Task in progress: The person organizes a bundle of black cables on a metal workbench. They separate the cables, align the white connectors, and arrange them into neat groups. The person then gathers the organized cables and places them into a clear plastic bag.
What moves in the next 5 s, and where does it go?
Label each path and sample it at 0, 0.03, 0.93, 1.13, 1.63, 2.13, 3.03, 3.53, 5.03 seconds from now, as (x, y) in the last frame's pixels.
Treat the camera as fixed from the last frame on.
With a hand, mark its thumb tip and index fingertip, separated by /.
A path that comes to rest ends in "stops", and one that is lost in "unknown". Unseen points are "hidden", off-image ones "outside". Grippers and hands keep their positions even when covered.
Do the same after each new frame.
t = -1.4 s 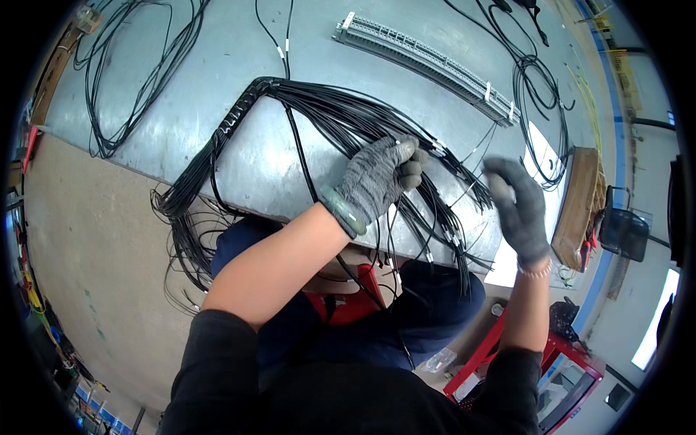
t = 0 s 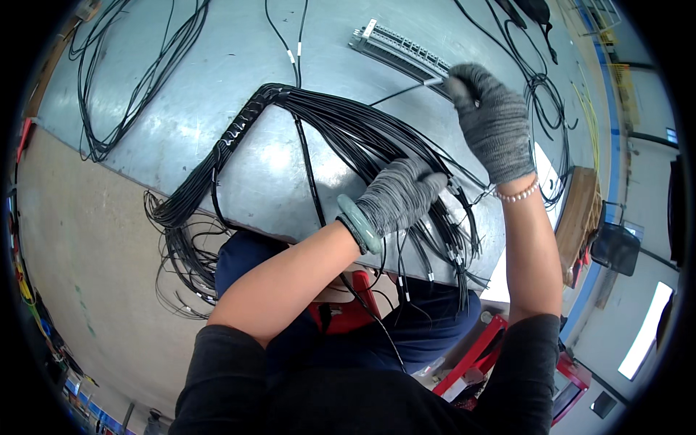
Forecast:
taped bundle of black cables with white labels: (326, 114) (324, 114) (349, 128) (347, 127) (369, 150) (347, 128) (339, 118) (329, 113) (331, 109)
left hand: (441, 182)/(442, 182) (439, 180)/(439, 176) (364, 66)/(348, 61) (354, 64)/(335, 60) (367, 85)/(360, 73) (414, 229)/(408, 237) (411, 229)/(412, 231) (411, 229)/(411, 225) (417, 214)/(417, 206)
right hand: (451, 84)/(455, 77) (448, 77)/(452, 69) (453, 17)/(450, 10) (450, 56)/(453, 38) (408, 278)/(414, 260) (461, 261)/(443, 265) (412, 146)/(419, 133) (393, 137)/(401, 119) (391, 131)/(404, 121)

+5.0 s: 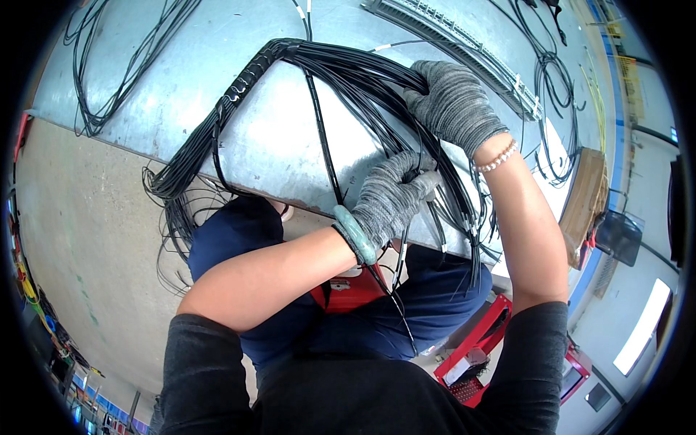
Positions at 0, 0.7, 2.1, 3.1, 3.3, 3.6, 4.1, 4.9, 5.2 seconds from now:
taped bundle of black cables with white labels: (343, 67) (343, 69) (343, 73) (352, 78) (352, 77) (349, 76) (354, 82) (366, 95) (342, 84)
left hand: (433, 177)/(432, 170) (434, 180)/(431, 174) (414, 114)/(415, 116) (382, 93)/(391, 109) (379, 90)/(390, 104) (382, 88)/(393, 102) (448, 163)/(445, 166) (430, 195)/(404, 189) (469, 233)/(473, 227)
right hand: (406, 90)/(418, 82) (390, 94)/(407, 84) (414, 102)/(421, 110) (472, 212)/(474, 197) (467, 213)/(467, 197) (462, 214)/(467, 206) (432, 203)/(439, 188) (524, 226)/(493, 221) (446, 265)/(429, 263)

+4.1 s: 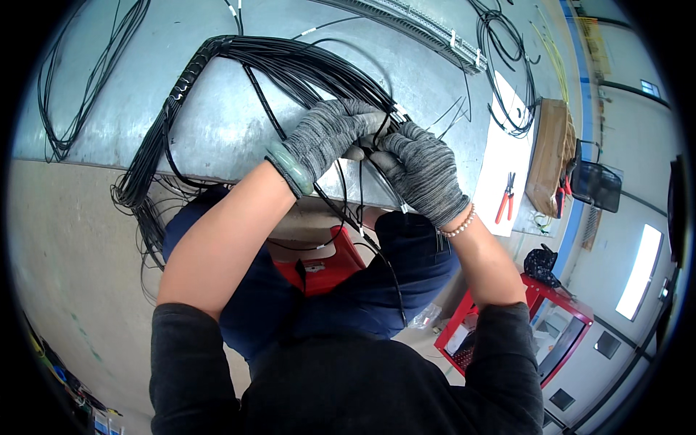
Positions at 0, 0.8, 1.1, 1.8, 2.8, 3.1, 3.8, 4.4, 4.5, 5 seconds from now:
taped bundle of black cables with white labels: (285, 61) (289, 65) (267, 61) (266, 61) (273, 57) (271, 54) (264, 54) (265, 54) (265, 55) (256, 59)
left hand: (385, 118)/(386, 123) (374, 152)/(350, 153) (414, 177)/(419, 172) (414, 140)/(417, 159) (315, 68)/(322, 77) (314, 76)/(324, 79) (318, 76)/(320, 80) (301, 60)/(319, 71) (309, 63)/(319, 71) (319, 66)/(325, 76)
right hand: (379, 162)/(385, 146) (460, 150)/(431, 155) (395, 212)/(382, 217) (430, 254)/(410, 261) (421, 183)/(417, 163) (316, 58)/(317, 46) (308, 55)/(321, 55) (336, 87)/(351, 93) (339, 88)/(353, 94) outside

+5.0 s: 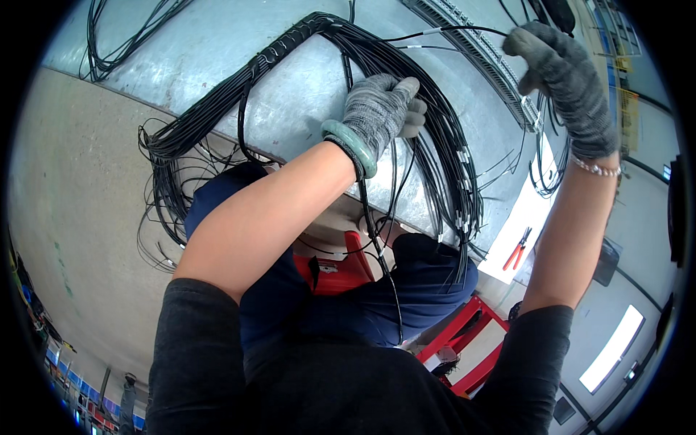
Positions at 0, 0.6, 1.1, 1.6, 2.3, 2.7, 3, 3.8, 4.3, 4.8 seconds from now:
taped bundle of black cables with white labels: (370, 54) (373, 51) (364, 46) (362, 49) (366, 47) (369, 36) (366, 39) (366, 44) (368, 50) (378, 54)
left hand: (420, 86)/(419, 96) (400, 76)/(409, 88) (394, 82)/(388, 78) (398, 84)/(390, 80) (347, 53)/(345, 43) (350, 39)/(353, 44) (341, 36)/(340, 49) (350, 8)/(336, 40) (350, 12)/(341, 39) (342, 20)/(345, 33)
right hand: (527, 65)/(512, 42) (469, 138)/(463, 125) (373, 47)/(380, 34) (385, 40)/(388, 33) (386, 41)/(381, 33) (384, 37)/(382, 24) (380, 39)/(375, 27) (380, 42)/(370, 24) (350, 2)/(359, 7) (438, 47)/(432, 51)

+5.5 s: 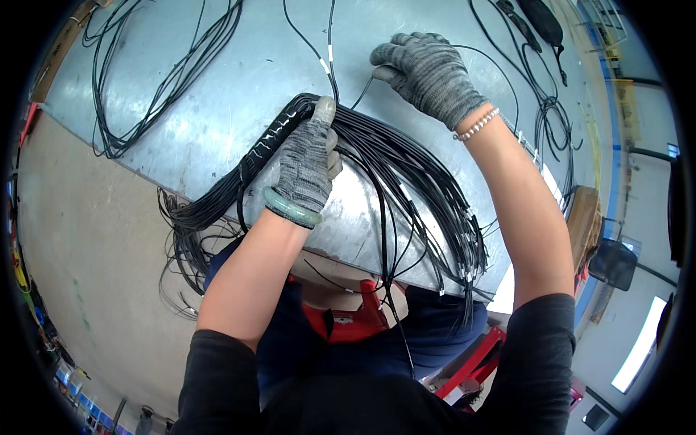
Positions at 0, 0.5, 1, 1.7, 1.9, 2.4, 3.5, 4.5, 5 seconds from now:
taped bundle of black cables with white labels: (357, 130) (351, 131) (358, 130) (350, 129) (356, 139) (320, 165) (344, 145) (345, 117) (344, 119)
left hand: (329, 102)/(319, 134) (336, 122)/(330, 134) (339, 126)/(341, 127) (345, 123)/(341, 115) (337, 133)/(334, 122) (326, 152)/(314, 139) (339, 143)/(328, 134) (332, 129)/(328, 124) (336, 129)/(332, 125)
right hand: (379, 70)/(385, 58) (366, 133)/(372, 118) (374, 112)/(380, 110) (369, 146)/(377, 137) (392, 136)/(387, 126) (386, 169)/(373, 142) (339, 94)/(333, 97) (351, 128)/(358, 114) (348, 130)/(355, 107)

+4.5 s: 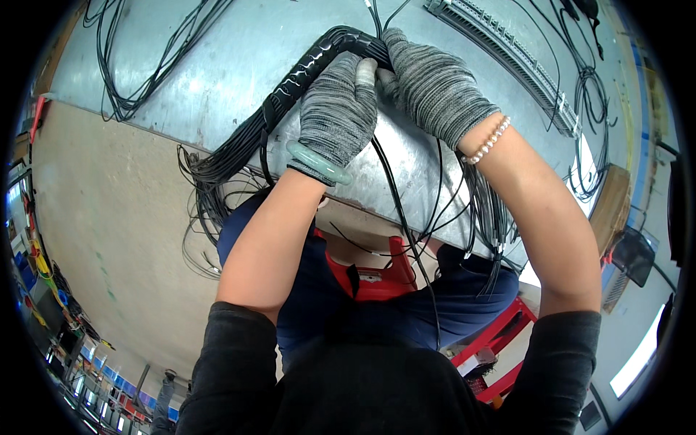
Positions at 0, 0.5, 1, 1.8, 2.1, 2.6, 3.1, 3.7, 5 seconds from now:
taped bundle of black cables with white labels: (383, 57) (382, 59) (377, 62) (390, 67) (401, 71) (412, 78) (390, 69) (388, 58) (394, 67)
left hand: (370, 68)/(363, 63) (375, 67)/(369, 65) (406, 72)/(412, 43) (367, 38)/(382, 48) (380, 36)/(391, 52) (391, 36)/(399, 40) (389, 52)/(385, 56) (372, 60)/(371, 62) (366, 32)/(371, 50)
right hand: (390, 68)/(398, 54) (387, 71)/(393, 48) (381, 76)/(393, 62) (371, 37)/(383, 34) outside/(462, 14) (645, 126)/(645, 119) (385, 94)/(392, 49) (395, 80)/(393, 48) (370, 2)/(380, 19)

